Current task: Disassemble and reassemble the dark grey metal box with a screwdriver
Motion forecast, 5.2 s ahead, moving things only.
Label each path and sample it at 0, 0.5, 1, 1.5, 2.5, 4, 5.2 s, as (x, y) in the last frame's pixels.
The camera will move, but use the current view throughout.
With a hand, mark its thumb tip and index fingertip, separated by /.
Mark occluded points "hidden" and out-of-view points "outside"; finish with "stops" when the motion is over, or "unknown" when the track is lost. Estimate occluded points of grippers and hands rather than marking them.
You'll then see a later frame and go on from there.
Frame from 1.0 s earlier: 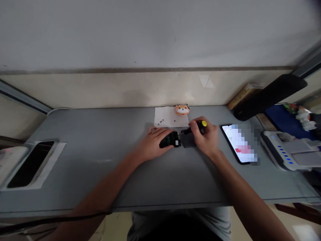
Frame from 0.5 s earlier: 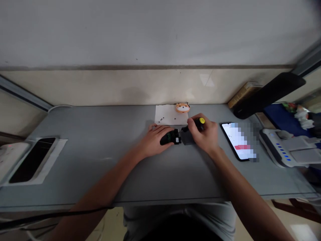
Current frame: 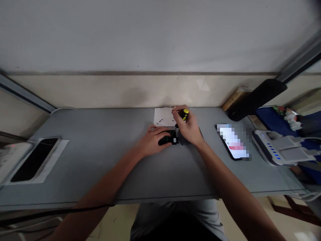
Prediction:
right hand: (173, 111)/(176, 115) (192, 107)/(181, 113) (191, 108)/(183, 112) (181, 114)/(186, 118) (190, 108)/(186, 117) (196, 105)/(187, 115) (190, 109)/(185, 117)

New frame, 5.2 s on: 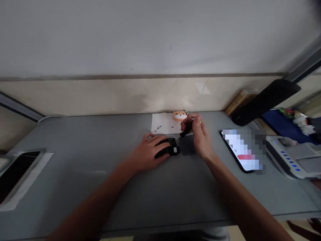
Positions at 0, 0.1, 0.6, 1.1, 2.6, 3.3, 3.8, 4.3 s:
black and yellow screwdriver: (187, 129) (186, 129) (192, 128) (190, 128) (183, 125) (177, 129) (175, 128) (164, 121)
left hand: (168, 153)/(171, 147) (168, 153)/(170, 147) (168, 153)/(171, 147) (168, 153)/(170, 147) (157, 135)/(159, 136) (149, 131)/(154, 132) (154, 139)/(157, 142) (154, 139)/(159, 141)
right hand: (193, 115)/(187, 124) (191, 116)/(183, 124) (187, 118)/(183, 118) (187, 119)/(187, 123) (189, 115)/(185, 121) (177, 123)/(178, 126) (172, 123)/(176, 126) (154, 117)/(162, 120)

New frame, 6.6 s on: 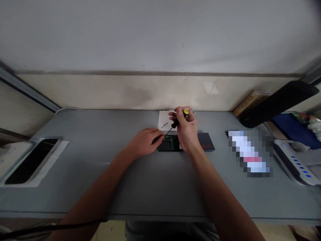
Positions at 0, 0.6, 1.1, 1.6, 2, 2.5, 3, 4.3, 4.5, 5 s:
black and yellow screwdriver: (177, 123) (213, 109) (204, 141) (179, 146) (203, 122) (211, 125) (188, 126) (197, 129) (194, 124) (186, 125)
metal box base with green circuit board: (170, 143) (172, 143) (173, 143) (169, 147) (171, 146) (174, 143) (175, 143) (177, 140) stops
dark grey metal box cover: (203, 142) (203, 142) (198, 140) (172, 142) (176, 141) (175, 136) (175, 135) (178, 133) stops
left hand: (163, 136)/(164, 138) (165, 146)/(166, 133) (162, 154)/(170, 134) (165, 154)/(171, 133) (167, 150)/(169, 138) (164, 137)/(164, 142) (165, 142)/(163, 136) (165, 137)/(165, 139) (164, 138)/(165, 140) (166, 139)/(168, 140)
right hand: (179, 106)/(177, 113) (202, 110)/(196, 110) (196, 146)/(190, 135) (175, 151)/(171, 140) (194, 120)/(189, 121) (227, 111)/(209, 119) (192, 120)/(186, 126) (209, 113)/(195, 126) (205, 114)/(192, 123) (193, 119)/(184, 125)

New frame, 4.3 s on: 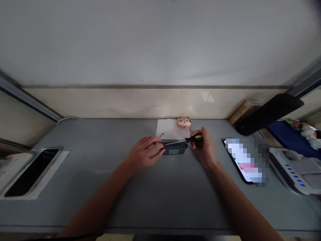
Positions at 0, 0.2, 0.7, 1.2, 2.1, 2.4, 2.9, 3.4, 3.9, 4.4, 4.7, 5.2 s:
black and yellow screwdriver: (192, 139) (190, 134) (182, 135) (199, 135) (199, 139) (199, 137) (182, 137) (193, 130) (198, 130) (202, 129) (205, 128) (206, 129)
metal box base with green circuit board: (174, 151) (174, 150) (174, 150) (166, 149) (169, 149) (170, 149) (168, 149) (167, 150) (172, 147) (173, 149) stops
dark grey metal box cover: (174, 145) (174, 144) (174, 144) (167, 143) (169, 143) (170, 143) (169, 142) (167, 142) (171, 139) (172, 142) (173, 143) (174, 157)
left hand: (162, 148)/(162, 149) (161, 148)/(162, 150) (163, 149)/(165, 151) (154, 145)/(160, 146) (167, 151)/(173, 148) (165, 151)/(174, 147) (163, 155)/(172, 154) (155, 148)/(161, 141) (161, 144)/(162, 141) (161, 146)/(163, 143) (165, 158)/(165, 139) (164, 154)/(166, 147)
right hand: (202, 125)/(191, 136) (199, 125)/(188, 133) (188, 130)/(181, 135) (209, 124)/(202, 132) (205, 130)/(202, 136) (206, 127)/(199, 134) (184, 135)/(179, 135) (202, 125)/(193, 129) (206, 123)/(199, 128) (211, 122)/(202, 127) (215, 121)/(206, 125) (214, 123)/(208, 127)

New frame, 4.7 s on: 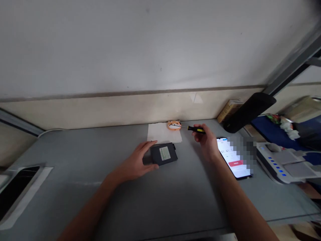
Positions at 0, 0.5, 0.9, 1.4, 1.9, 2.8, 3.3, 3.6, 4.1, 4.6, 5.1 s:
black and yellow screwdriver: (194, 129) (194, 130) (187, 138) (180, 142) (179, 142) (173, 139) (189, 137) (189, 139) (190, 139) (189, 139) (191, 138)
dark grey metal box cover: (164, 147) (165, 162) (163, 153) (163, 153) (162, 153) (165, 153) (157, 152) (160, 153) stops
left hand: (157, 163)/(156, 144) (155, 159)/(157, 152) (150, 146)/(152, 158) (144, 147)/(151, 146) (145, 152)/(153, 151) (152, 156)/(160, 154) (145, 152)/(151, 152) (153, 155)/(161, 151) (155, 155)/(163, 148) (153, 155)/(163, 146) (154, 156)/(164, 149)
right hand: (201, 122)/(194, 127) (200, 124)/(196, 128) (193, 130)/(191, 135) (185, 135)/(183, 139) (184, 136)/(182, 140) (175, 136)/(174, 137) (195, 130)/(194, 135) (194, 132)/(193, 137) (195, 131)/(193, 137) (193, 132)/(193, 137) (197, 131)/(196, 135)

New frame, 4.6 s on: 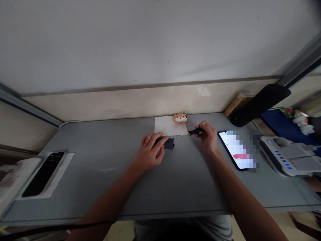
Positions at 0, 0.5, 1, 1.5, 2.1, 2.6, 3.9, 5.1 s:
black and yellow screwdriver: (195, 132) (197, 130) (201, 130) (205, 155) (202, 163) (202, 164) (184, 164) (194, 161)
left hand: (160, 146)/(169, 137) (161, 147)/(170, 140) (159, 144)/(160, 135) (164, 142)/(163, 139) (160, 139)/(162, 137) (156, 138)/(161, 137) (153, 143)/(160, 143) (166, 149)/(165, 151)
right hand: (199, 125)/(199, 130) (203, 124)/(202, 128) (208, 123)/(206, 127) (212, 149)/(208, 154) (207, 156)/(202, 162) (207, 158)/(202, 162) (187, 165)/(183, 163) (203, 155)/(195, 157)

